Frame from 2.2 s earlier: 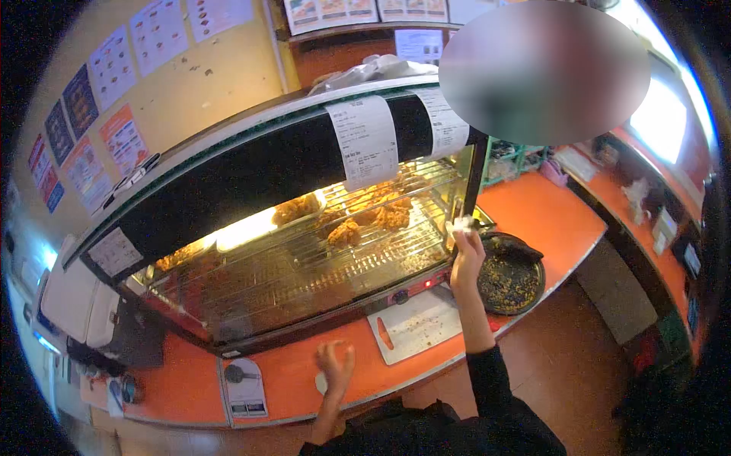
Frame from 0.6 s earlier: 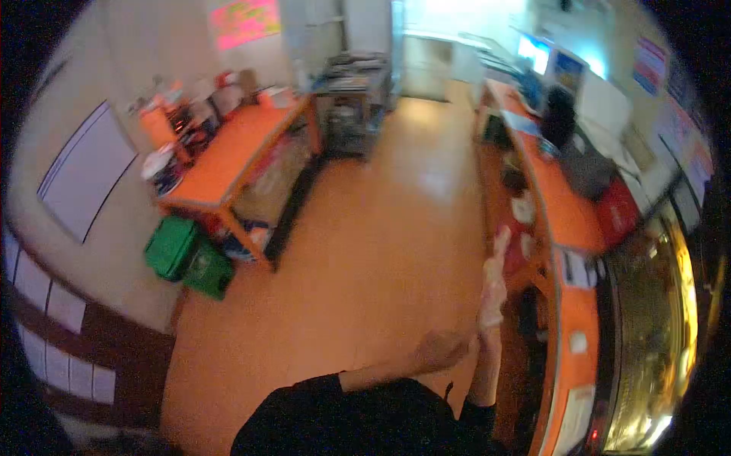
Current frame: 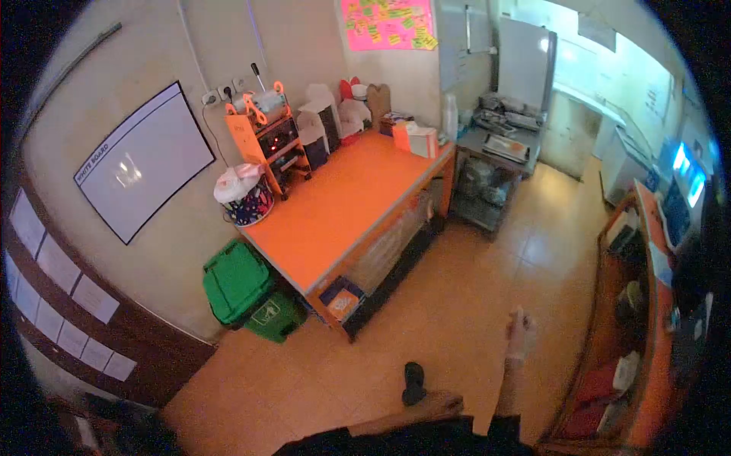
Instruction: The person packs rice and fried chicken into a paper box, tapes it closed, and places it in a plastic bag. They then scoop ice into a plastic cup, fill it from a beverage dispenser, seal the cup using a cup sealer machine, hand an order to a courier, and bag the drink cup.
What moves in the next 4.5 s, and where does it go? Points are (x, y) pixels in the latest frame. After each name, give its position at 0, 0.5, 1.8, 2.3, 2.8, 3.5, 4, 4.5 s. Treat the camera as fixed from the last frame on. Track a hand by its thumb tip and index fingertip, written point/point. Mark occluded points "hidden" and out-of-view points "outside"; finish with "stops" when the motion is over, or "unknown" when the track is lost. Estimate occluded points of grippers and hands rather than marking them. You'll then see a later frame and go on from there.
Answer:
red paper takeaway box: (319, 105) (319, 105) (316, 67) (512, 146) (594, 427) hidden hidden hidden
left hand: (462, 409)/(453, 407) (361, 203)/(362, 192) (340, 119)/(326, 113) (497, 137)/(515, 146) (579, 398)/(568, 408) unknown
right hand: (516, 307)/(515, 306) (364, 138)/(363, 136) (318, 62)/(317, 61) (514, 157)/(517, 157) (627, 444)/(626, 444) unknown

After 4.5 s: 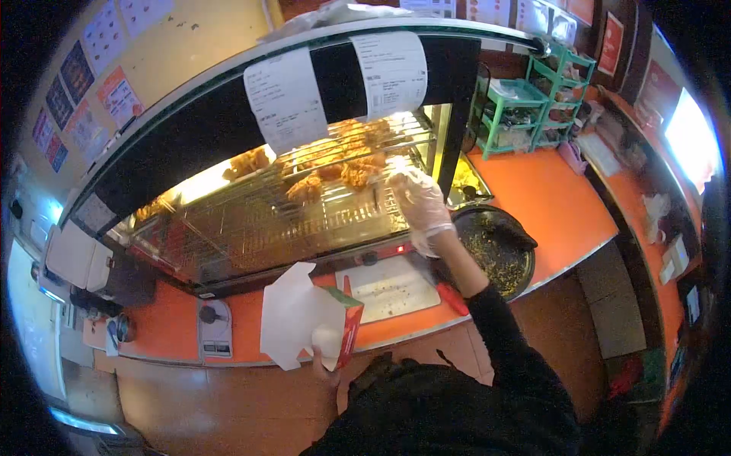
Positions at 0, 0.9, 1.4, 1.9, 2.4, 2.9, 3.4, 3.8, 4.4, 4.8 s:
red paper takeaway box: (313, 321) (374, 320) (444, 351) (434, 362) (422, 369) (429, 365) (428, 357) (433, 352) (440, 331) (448, 324)
white wrapped rice portion: (327, 341) (372, 344) (449, 368) (438, 374) (425, 383) (432, 378) (431, 370) (434, 365) (432, 354) (434, 347)
black stone pestle: (511, 235) (512, 236) (486, 240) (499, 247) (495, 230) (487, 249) (504, 243) (519, 240) stops
left hand: (313, 347)/(325, 337) (364, 347)/(368, 342) (452, 373)/(444, 367) (440, 380)/(430, 371) (428, 389)/(414, 381) (432, 381)/(419, 373) (433, 373)/(416, 366) (440, 369)/(422, 363) (438, 354)/(417, 350) (447, 336)/(417, 340)
right hand: (399, 188)/(395, 173) (494, 238)/(498, 226) (493, 247)/(491, 241) (497, 246)/(502, 249) (488, 238)/(496, 246) (475, 246)/(481, 245) (496, 247)/(499, 248) (504, 241)/(505, 242) (487, 285)/(480, 262) (486, 267)/(486, 260)

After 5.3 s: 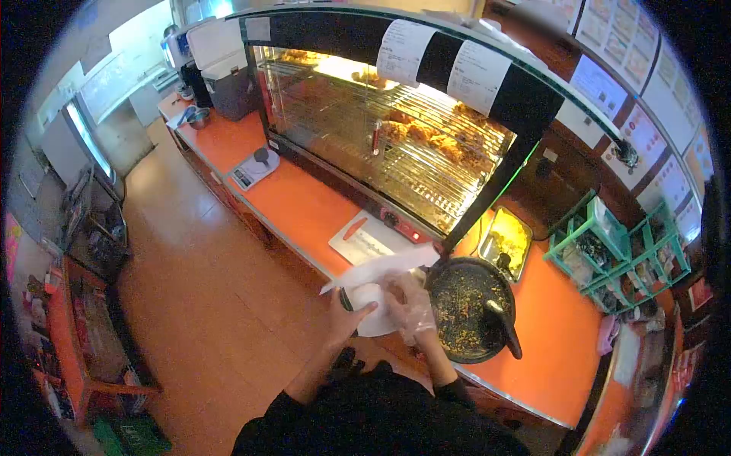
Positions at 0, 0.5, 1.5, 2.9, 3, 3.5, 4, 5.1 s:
red paper takeaway box: (377, 294) (388, 290) (585, 346) (566, 321) stops
white wrapped rice portion: (367, 300) (373, 301) (572, 349) (549, 323) stops
fried chicken piece: (396, 299) (391, 318) (572, 368) (561, 335) stops
paper order receipt: (477, 75) (477, 75) (551, 323) (539, 348) stops
small sauce packet: hidden hidden hidden hidden hidden hidden (643, 303) (540, 326)
left hand: (374, 303)/(348, 284) (373, 297)/(357, 270) (545, 326)/(551, 318) (525, 366)/(524, 365) (530, 365)/(527, 364) (526, 365)/(522, 362) (530, 368)/(527, 365) (553, 321)/(558, 312)
right hand: (388, 291)/(391, 281) (396, 291)/(397, 288) (588, 362)/(578, 356) (596, 303)/(598, 303) (601, 305)/(603, 305) (650, 287)/(651, 286) (651, 296)/(650, 294) (571, 327)/(570, 322)

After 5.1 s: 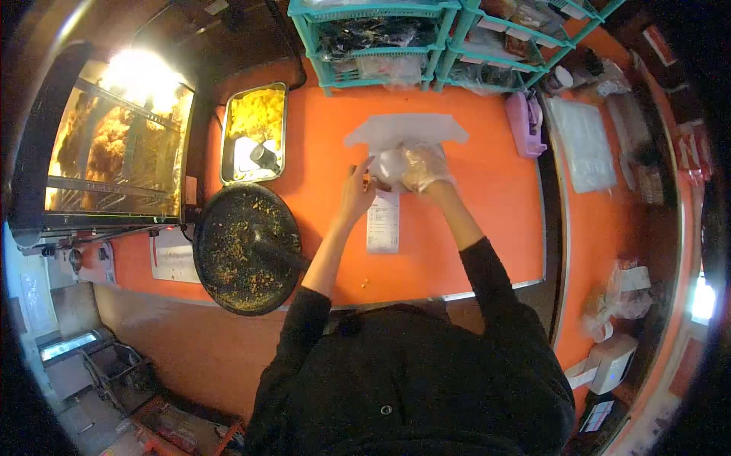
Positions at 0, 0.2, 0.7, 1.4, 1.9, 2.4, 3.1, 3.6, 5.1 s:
red paper takeaway box: (402, 154) (402, 154) (402, 154) (402, 154) (402, 154) (428, 166) (443, 173) (453, 177) (464, 222)
white wrapped rice portion: (389, 164) (389, 164) (389, 164) (389, 164) (389, 164) (406, 162) hidden hidden hidden
left hand: (372, 178)/(372, 161) (380, 204)/(381, 188) (273, 290)/(283, 293) (372, 255)/(372, 225) (371, 258)/(376, 213) (374, 259)/(373, 211) (418, 184)/(393, 187) (432, 191)/(419, 177) (495, 229)/(495, 208)
right hand: (410, 171)/(409, 160) (412, 136)/(418, 113) (241, 254)/(231, 209) (394, 249)/(393, 235) (394, 265)/(408, 248) (463, 144)/(450, 120) (466, 166)/(487, 157) (489, 177)/(486, 177) (532, 158)/(531, 159)

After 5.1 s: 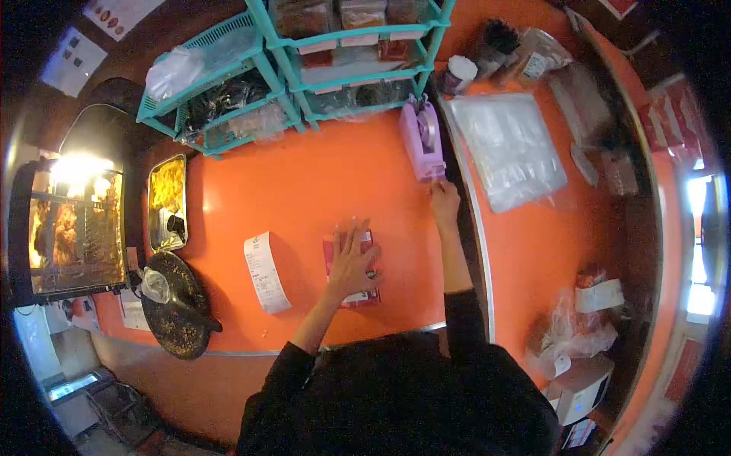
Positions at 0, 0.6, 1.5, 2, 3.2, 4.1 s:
red paper takeaway box: (352, 269) (352, 267) (277, 249) stops
clear plastic bag: (506, 148) (506, 148) (506, 148) (576, 136) outside outside
left hand: (377, 277)/(375, 254) (370, 278)/(345, 237) (282, 278)/(289, 239) (350, 318)/(356, 304) (402, 441)/(411, 439) outside
right hand: (431, 180)/(434, 181) (371, 261)/(384, 255) (517, 162)/(521, 161) (582, 114)/(583, 112) outside outside

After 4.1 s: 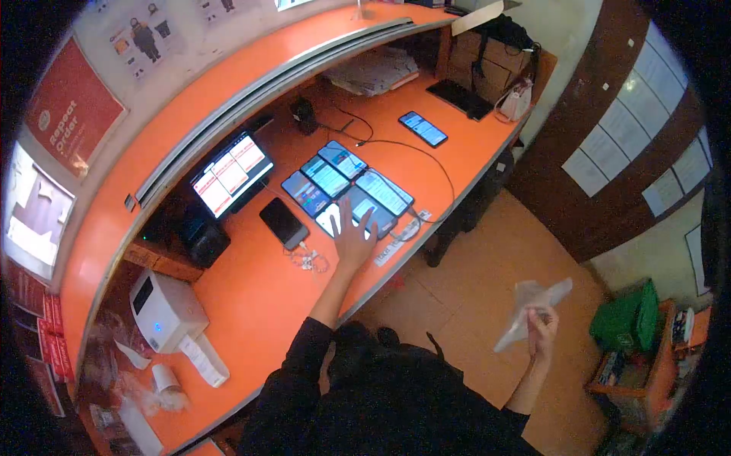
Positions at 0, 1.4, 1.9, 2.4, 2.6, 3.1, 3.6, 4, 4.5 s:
clear plastic bag: (530, 310) outside outside outside outside outside outside outside outside
left hand: (375, 225)/(369, 210) outside outside outside outside outside outside outside outside
right hand: (533, 309)/(534, 306) outside outside outside outside unknown

